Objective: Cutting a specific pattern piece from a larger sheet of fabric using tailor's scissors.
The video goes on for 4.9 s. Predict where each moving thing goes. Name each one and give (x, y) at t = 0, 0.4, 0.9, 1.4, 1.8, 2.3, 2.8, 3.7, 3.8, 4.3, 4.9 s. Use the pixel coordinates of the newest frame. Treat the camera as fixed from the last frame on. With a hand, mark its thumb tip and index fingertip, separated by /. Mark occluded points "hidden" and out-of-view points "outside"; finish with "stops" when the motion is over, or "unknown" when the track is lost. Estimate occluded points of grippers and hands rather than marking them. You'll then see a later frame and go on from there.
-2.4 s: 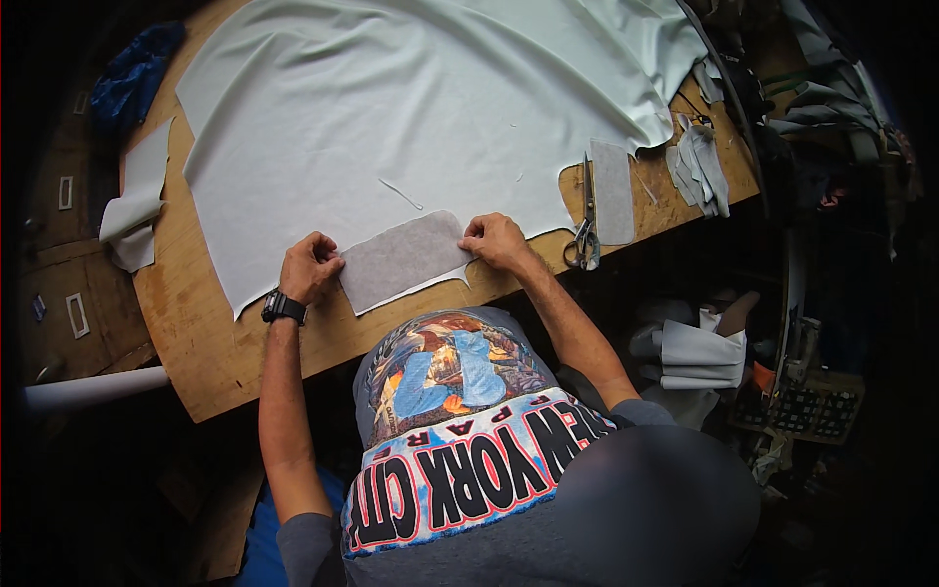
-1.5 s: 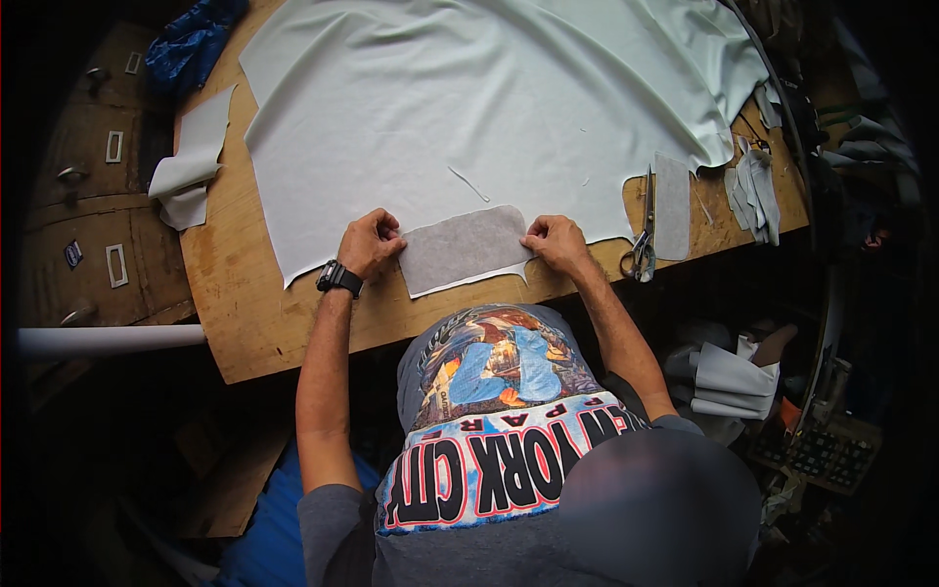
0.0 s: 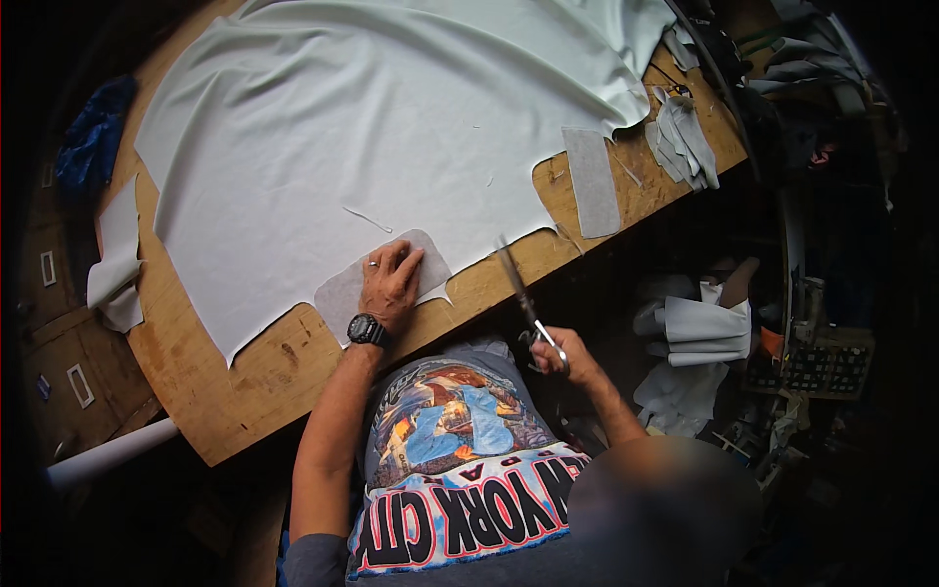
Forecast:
tailor's scissors: (528, 308) (474, 314) (475, 312) (473, 302) (470, 298) (471, 291) (477, 282) (475, 257) (475, 256) (476, 250) (480, 224)
right hand: (529, 346)/(538, 354) (473, 353)/(487, 359) (470, 352)/(488, 354) (470, 342)/(495, 345) (469, 335)/(491, 340) (470, 328)/(491, 332) (482, 314)/(504, 320) (494, 290)/(508, 289) (492, 290)/(505, 288) (495, 279)/(507, 271) (513, 245)/(537, 224)

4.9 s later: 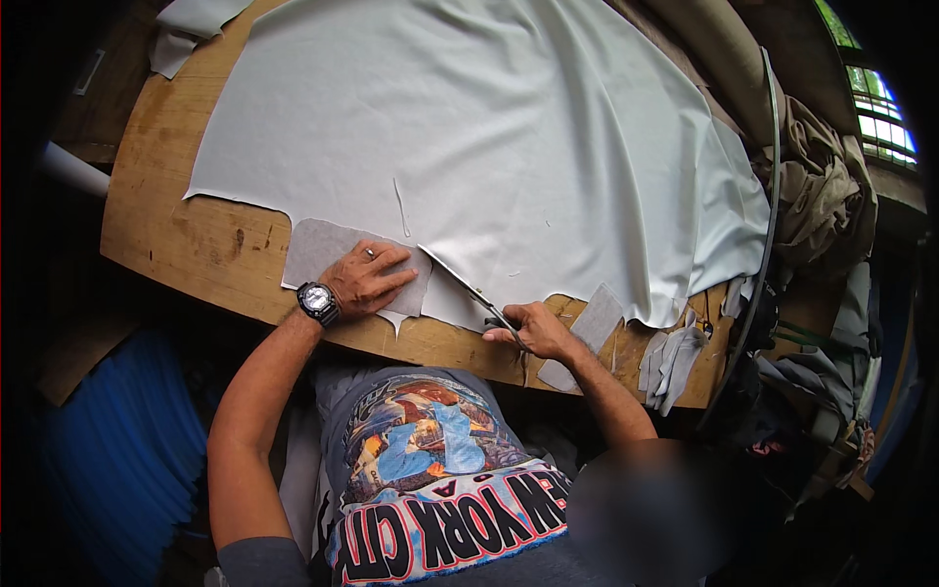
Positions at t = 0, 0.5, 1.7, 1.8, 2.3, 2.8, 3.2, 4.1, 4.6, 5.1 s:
tailor's scissors: (478, 296) (476, 277) (449, 265) (454, 263) (437, 260) (423, 254) (412, 250) (394, 243) (390, 225) (394, 213)
left hand: (393, 289)/(412, 271) (393, 293)/(409, 276) (398, 294)/(406, 279) (394, 291)/(399, 273) (372, 285)/(341, 236) (375, 287)/(336, 237) (376, 286)/(335, 239) (381, 287)/(338, 241) (384, 289)/(344, 243) (388, 290)/(347, 242)
right hand: (487, 336)/(518, 335) (496, 328)/(527, 306) (473, 304)/(504, 287) (477, 304)/(507, 286) (462, 306)/(496, 283) (447, 299)/(481, 279) (435, 296)/(469, 272) (417, 285)/(450, 265) (422, 263)/(453, 231) (431, 239)/(452, 206)

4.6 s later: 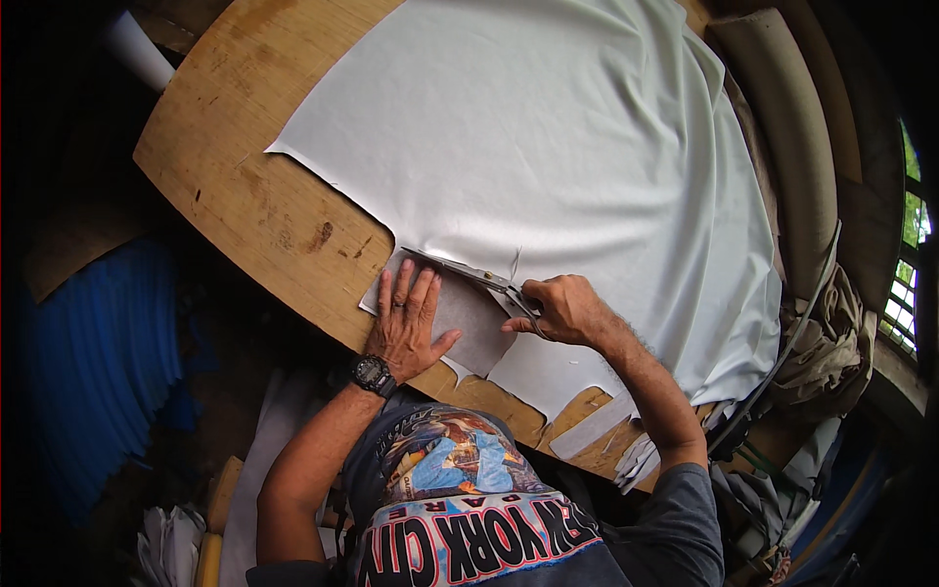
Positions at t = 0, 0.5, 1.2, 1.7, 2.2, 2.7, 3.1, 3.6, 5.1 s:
tailor's scissors: (486, 277) (494, 267) (489, 237) (479, 231) (537, 403) (512, 389) (509, 387) (502, 384) (478, 369)
right hand: (508, 332)/(541, 309) (524, 313)/(551, 286) (534, 262)/(556, 232) (531, 255)/(551, 224) (556, 441)/(567, 434) (524, 432)/(545, 415) (521, 430)/(542, 414) (516, 422)/(538, 413) (490, 407)/(516, 401)

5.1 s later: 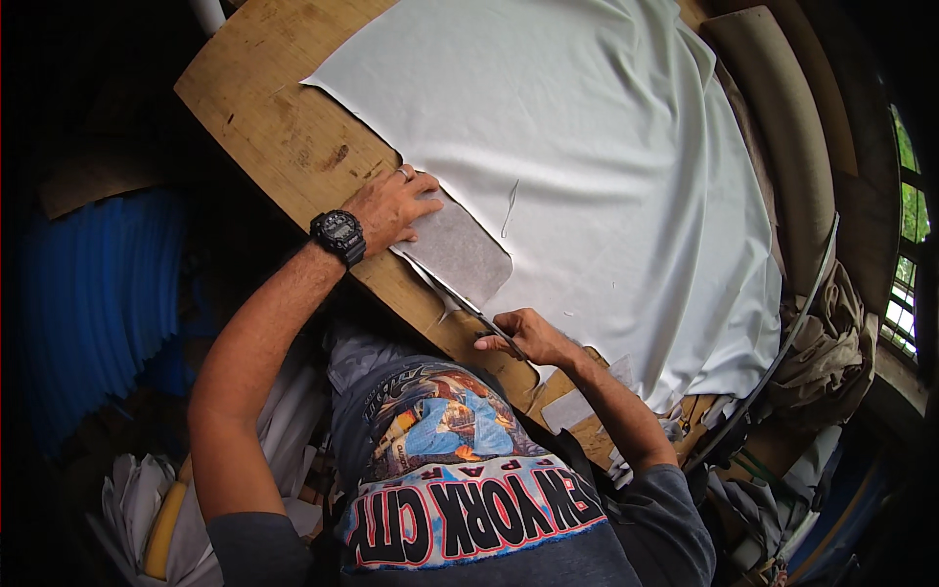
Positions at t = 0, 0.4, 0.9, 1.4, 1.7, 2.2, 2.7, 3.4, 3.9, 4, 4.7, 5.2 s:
tailor's scissors: (469, 308) (461, 300) (445, 289) (432, 277) (430, 276) (434, 276) (427, 275) (420, 268) (554, 307) (573, 317) stops
left hand: (410, 234)/(437, 203) (408, 221)/(434, 200) (419, 197)/(428, 202) (417, 196)/(431, 201) (412, 196)/(431, 202) (413, 194)/(430, 200) (409, 196)/(430, 201) (406, 195)/(427, 200) (383, 185)/(383, 169) (396, 198)/(390, 176) (402, 209)/(410, 190) (401, 198)/(396, 185)
right hand: (479, 346)/(507, 349) (468, 335)/(500, 342) (459, 327)/(494, 331) (446, 316)/(485, 322) (445, 314)/(478, 322) (452, 314)/(484, 323) (440, 310)/(474, 318) (431, 309)/(464, 314) (513, 341)/(530, 354) (532, 330)/(542, 352) (475, 297)/(514, 289) (482, 314)/(503, 307)

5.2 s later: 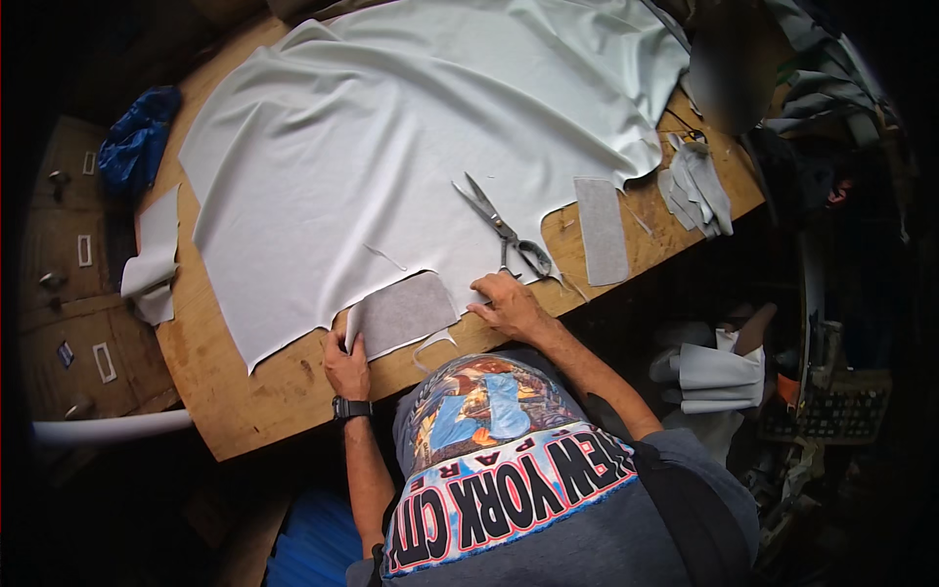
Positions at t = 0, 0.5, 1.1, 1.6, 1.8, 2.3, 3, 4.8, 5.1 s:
gray rounded pattern template: (402, 314) (387, 322) (297, 355) (312, 302) (339, 296) (347, 296) (335, 313) (203, 302) (275, 290)
small white fabric cutout: (393, 349) (396, 344) (437, 288) (681, 202) (659, 197) (611, 207) (563, 233) stops
narrow gray pattern template: (602, 230) (602, 230) (602, 230) (602, 230) (602, 230) (602, 230) (623, 219) (669, 201) (669, 201)
left hand: (357, 337)/(347, 337) (334, 352)/(327, 342) (259, 376)/(253, 366) (287, 307)/(290, 301) (303, 310)/(307, 306) (315, 312)/(322, 309) (299, 332)/(303, 327) (171, 318)/(183, 310) (228, 307)/(241, 308)
right hand: (471, 309)/(474, 288) (431, 299)/(430, 282) (462, 278)/(463, 272) (677, 193)/(674, 180) (666, 188)/(660, 175) (602, 190)/(590, 186) (646, 201)/(653, 194) (377, 303)/(374, 268) (335, 398)/(335, 382)

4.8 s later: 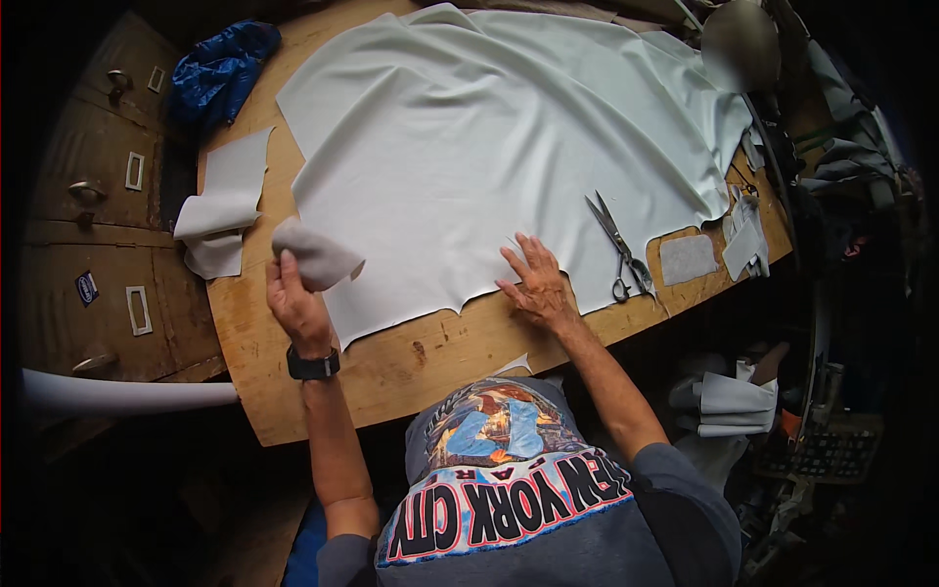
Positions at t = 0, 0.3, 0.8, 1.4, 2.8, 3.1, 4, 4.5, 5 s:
gray rounded pattern template: (315, 255) (389, 261) (388, 285) (392, 295) (391, 300) stops
tailor's scissors: (622, 251) (622, 251) (622, 251) (622, 251) (622, 251) (622, 251) (622, 251) (624, 255) (492, 370)
left hand: (273, 264)/(290, 259) (332, 269)/(345, 273) (335, 303)/(330, 306) (335, 310)/(330, 314) (332, 313)/(326, 316) (332, 312)/(326, 315) (429, 289)/(432, 274) stops
right hand: (498, 293)/(501, 259) (443, 382)/(442, 366) (438, 265)/(445, 238) (446, 285)/(453, 265) (448, 289)/(452, 270) (451, 290)/(452, 271) (629, 299)/(641, 284) (632, 290)/(636, 282) (497, 411)/(506, 417)

